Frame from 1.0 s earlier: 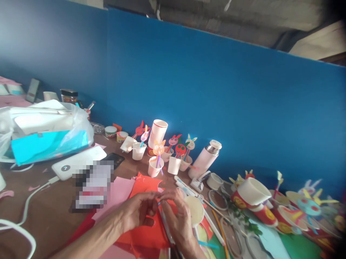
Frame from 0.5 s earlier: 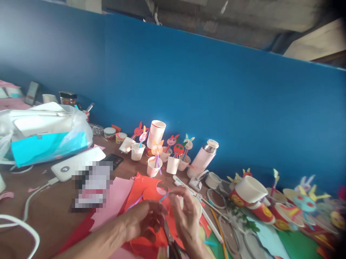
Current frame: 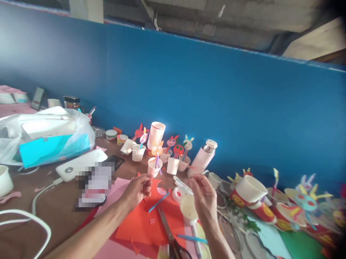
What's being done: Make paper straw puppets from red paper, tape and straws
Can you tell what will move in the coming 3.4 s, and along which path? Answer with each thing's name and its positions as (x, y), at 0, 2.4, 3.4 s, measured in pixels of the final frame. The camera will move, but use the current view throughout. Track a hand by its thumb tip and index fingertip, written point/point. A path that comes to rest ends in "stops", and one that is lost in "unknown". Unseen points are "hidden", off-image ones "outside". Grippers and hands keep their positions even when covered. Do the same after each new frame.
short purple straw piece: (148, 184) (160, 174) (164, 174)
left hand: (151, 178)/(151, 178) (161, 182)/(156, 183) (161, 176)/(160, 174)
right hand: (190, 178)/(189, 180) (162, 176)/(161, 183) (168, 167)/(165, 173)

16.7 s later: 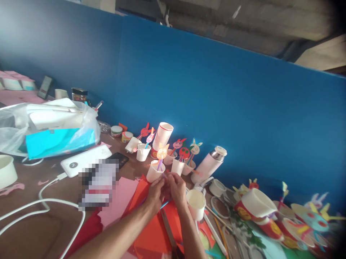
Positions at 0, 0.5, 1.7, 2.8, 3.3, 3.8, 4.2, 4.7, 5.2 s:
white paper cup with orange straw puppet: (155, 172) (155, 172) (171, 167) (158, 181) (159, 180) (164, 182) (167, 181) stops
short purple straw piece: (165, 175) hidden hidden (165, 187) (170, 189) (173, 185) (177, 185) hidden hidden
left hand: (168, 178)/(166, 177) (168, 180)/(168, 177) (165, 166)/(165, 170) (160, 177)/(159, 166) (161, 176)/(158, 164) (160, 174)/(159, 164) (159, 172)/(159, 175) (158, 175)/(153, 176) (158, 173)/(158, 172)
right hand: (171, 175)/(167, 176) (169, 177)/(166, 180) (178, 171)/(175, 175) (167, 189)/(166, 189) (163, 189)/(171, 176) (163, 187)/(166, 178) (167, 185)/(168, 176) stops

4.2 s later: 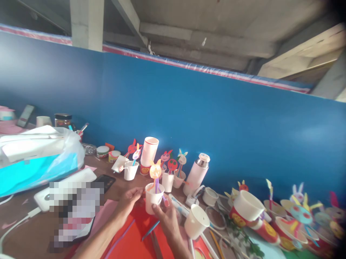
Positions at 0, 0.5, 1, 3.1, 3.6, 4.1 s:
white paper cup with orange straw puppet: (154, 199) (154, 199) (155, 198) (141, 185) stops
left hand: (146, 190)/(147, 193) (145, 193)/(141, 195) (144, 191)/(145, 190) (143, 187)/(135, 179) stops
right hand: (154, 203)/(156, 193) (156, 203)/(157, 193) (156, 204)/(157, 192) (160, 206)/(154, 210) (148, 192)/(152, 188) (152, 195)/(155, 196)

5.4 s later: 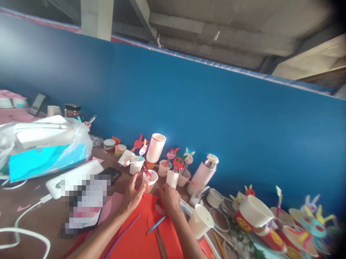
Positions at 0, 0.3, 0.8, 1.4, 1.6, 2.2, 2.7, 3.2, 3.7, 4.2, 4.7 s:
small roll of tape: (161, 207) (161, 207) hidden hidden hidden hidden (179, 212) stops
left hand: (144, 183)/(141, 174) (139, 184)/(136, 184) (163, 206)/(156, 218) (163, 204)/(157, 215) (161, 198)/(158, 209) (163, 201)/(158, 212) (166, 206)/(165, 213) (167, 209)/(163, 215) (165, 206)/(163, 214) (167, 209)/(162, 214) (170, 211)/(169, 213)
right hand: (162, 190)/(163, 191) (158, 191)/(161, 194) (171, 199)/(167, 204) (165, 192)/(162, 196) (169, 197)/(165, 201) (164, 193)/(160, 198) (171, 208)/(172, 224) (170, 209)/(171, 224) (168, 211)/(166, 222) (170, 210)/(170, 224) (168, 211)/(167, 225)

